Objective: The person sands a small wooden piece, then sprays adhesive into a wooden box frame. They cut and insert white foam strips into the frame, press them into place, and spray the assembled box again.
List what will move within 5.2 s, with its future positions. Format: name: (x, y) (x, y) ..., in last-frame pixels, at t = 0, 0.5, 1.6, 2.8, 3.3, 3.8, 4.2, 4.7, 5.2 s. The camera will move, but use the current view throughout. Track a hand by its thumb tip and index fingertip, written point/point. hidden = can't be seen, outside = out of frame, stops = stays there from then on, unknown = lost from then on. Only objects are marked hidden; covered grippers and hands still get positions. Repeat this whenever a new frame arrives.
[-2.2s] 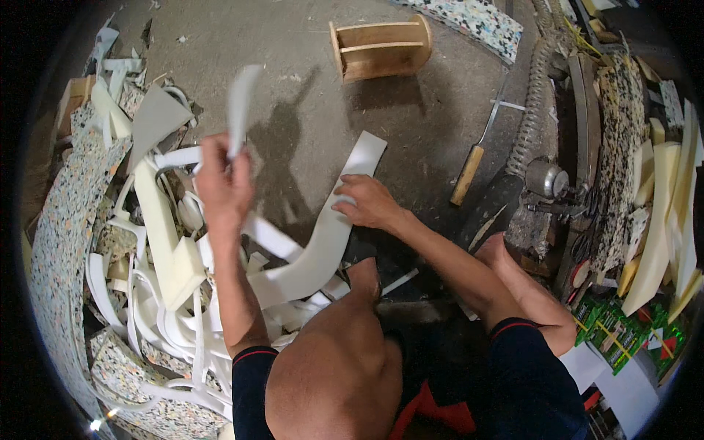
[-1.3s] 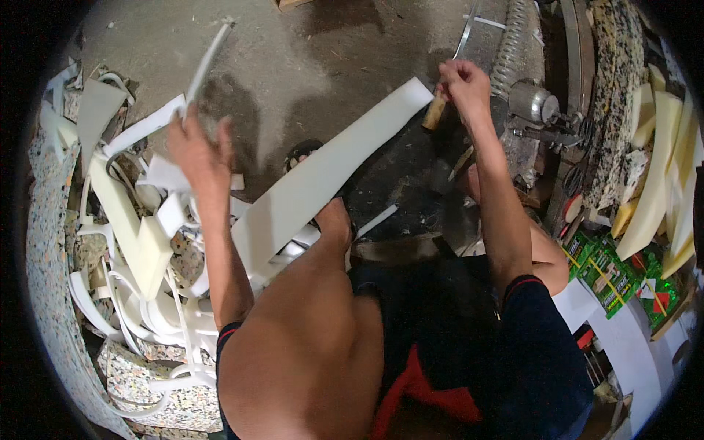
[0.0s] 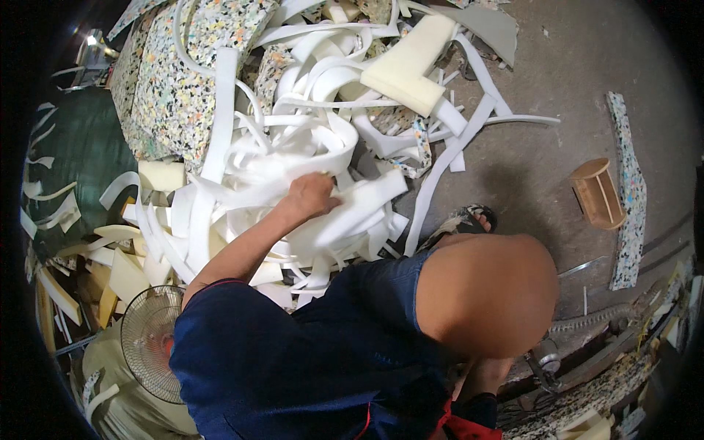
long white foam strip with flared end: hidden hidden (356, 54) (515, 185) (551, 148) (557, 127) (560, 124) (561, 125) (522, 165)
left hand: (335, 201)/(324, 191) (311, 66)/(295, 48) (365, 11)/outside (544, 198)/(546, 188) (577, 158)/(575, 151) (580, 160)/(578, 156) (585, 164)/(581, 160) (585, 169)/(580, 163) (553, 206)/(548, 202)
right hand: (528, 278)/(542, 287) (525, 284)/(537, 292) (538, 239)/(539, 236) (560, 200)/(554, 193) (596, 213)/(588, 205) (599, 214)/(590, 207) (599, 215)/(591, 209) (599, 216)/(591, 211) (566, 263)/(563, 270)

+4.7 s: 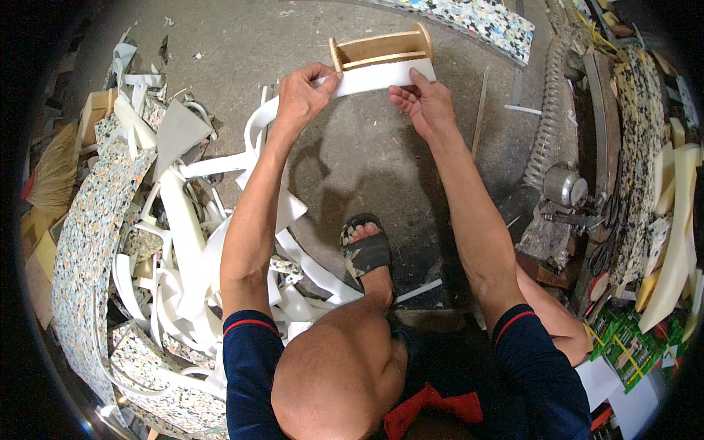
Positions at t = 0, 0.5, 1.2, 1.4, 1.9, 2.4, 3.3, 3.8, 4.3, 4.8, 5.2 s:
long knife with wooden handle: (479, 134) (479, 134) (431, 212) (421, 215) (417, 218) (414, 211) (433, 259) stops
short rectangular white foam piece: hidden hidden hidden hidden hidden hidden (424, 131) (423, 132) (416, 129) (389, 46) (387, 47)
long white foam strip with flared end: (257, 123) (332, 179) (316, 216) (316, 217) (317, 215) (319, 215) (269, 239) (242, 246) stops
left hand: (337, 78)/(332, 80) (379, 131)/(374, 133) (387, 147)/(379, 143) (388, 146)/(379, 142) (387, 146)/(380, 142) (387, 146)/(380, 143) (329, 190)/(321, 183) (366, 176)/(359, 177) (383, 145)/(381, 147) (341, 95)/(324, 85) (347, 98)/(333, 89)
right hand: (413, 69)/(404, 76) (461, 134)/(471, 135) (429, 243)/(442, 230) (424, 248)/(433, 235) (419, 251)/(429, 240) (416, 243)/(426, 235) (434, 282)/(444, 275) (441, 115)/(459, 106) (445, 124)/(447, 121) (424, 43)/(432, 36) (420, 44)/(428, 40)

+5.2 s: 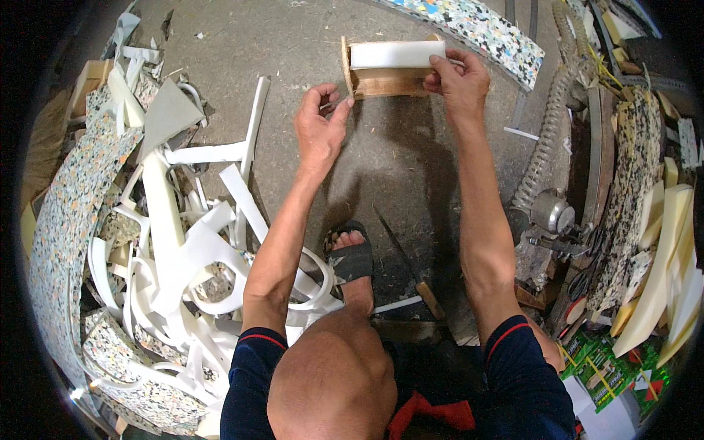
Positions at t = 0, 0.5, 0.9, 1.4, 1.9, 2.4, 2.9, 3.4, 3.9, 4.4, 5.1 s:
short rectangular white foam piece: (397, 54) (395, 54) (392, 54) (400, 54) (412, 55) (414, 55) (414, 52) (405, 52) (407, 55) (400, 53) (393, 54)
left hand: (348, 102)/(335, 90) (360, 95)/(357, 71) (363, 93)/(355, 65) (378, 75)/(376, 55) (411, 45)/(407, 41) (410, 47)/(409, 42) (411, 45)/(411, 40) (396, 58)/(401, 48) (389, 63)/(403, 53) (384, 68)/(393, 52) (341, 62)/(344, 57)
right hand: (432, 57)/(440, 52) (431, 56)/(437, 51) (425, 55)/(437, 53) (434, 74)/(426, 82) (417, 59)/(406, 74) (414, 63)/(405, 69) (414, 59)/(409, 64) (415, 59)/(407, 68) (413, 84)/(418, 74) (416, 98)/(431, 61) (369, 92)/(361, 57)

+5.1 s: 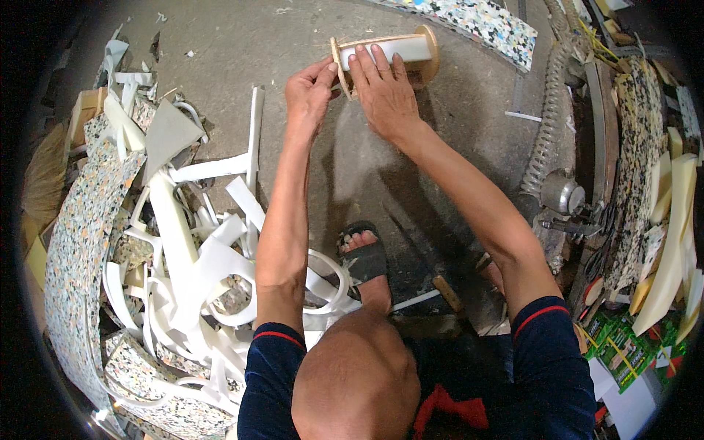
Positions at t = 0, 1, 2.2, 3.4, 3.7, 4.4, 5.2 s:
small wooden box frame: (385, 62) (383, 62) (444, 90) (383, 70) (388, 72) (394, 75) (388, 78)
metal spray gun with canister: (564, 202) (564, 202) (564, 202) (571, 202) (590, 194) (428, 156) (446, 167)
short rectangular white foam piece: (387, 51) (380, 52) (465, 100) (380, 63) (385, 65) (395, 75) (388, 78)
left hand: (336, 64)/(338, 58) (334, 64)/(334, 60) (384, 158)/(402, 163) (332, 84)/(369, 111) (336, 91)/(371, 114) (337, 77)/(354, 101) (332, 83)/(347, 106)
right hand: (367, 91)/(355, 57) (402, 89)/(411, 48) (443, 129)/(428, 132) (586, 208)/(584, 217) (603, 203)/(600, 200) (436, 145)/(437, 157) (449, 149)/(447, 157)

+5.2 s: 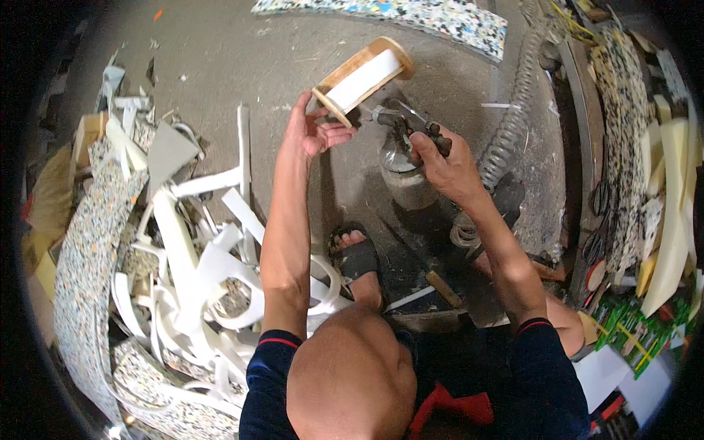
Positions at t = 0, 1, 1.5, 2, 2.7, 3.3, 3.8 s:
small wooden box frame: (363, 80) (358, 71) (349, 67) (350, 64) (355, 57) (361, 77) (350, 75)
metal spray gun with canister: (409, 152) (431, 138) (467, 153) (480, 171) (395, 159) (431, 140) (416, 166)
short rectangular white foam piece: (363, 80) (357, 70) (347, 63) (348, 60) (370, 70) (375, 91) (365, 88)
left hand: (310, 90)/(329, 110) (304, 80)/(326, 106) (298, 84)/(317, 92) (346, 110)/(297, 71) (305, 77)/(304, 68) (322, 90)/(301, 79) (309, 88)/(302, 85)
right hand: (411, 135)/(416, 145) (431, 129)/(435, 141) (476, 148)/(466, 147) (496, 158)/(481, 162) (423, 146)/(415, 153) (441, 136)/(439, 141) (421, 161)/(423, 152)

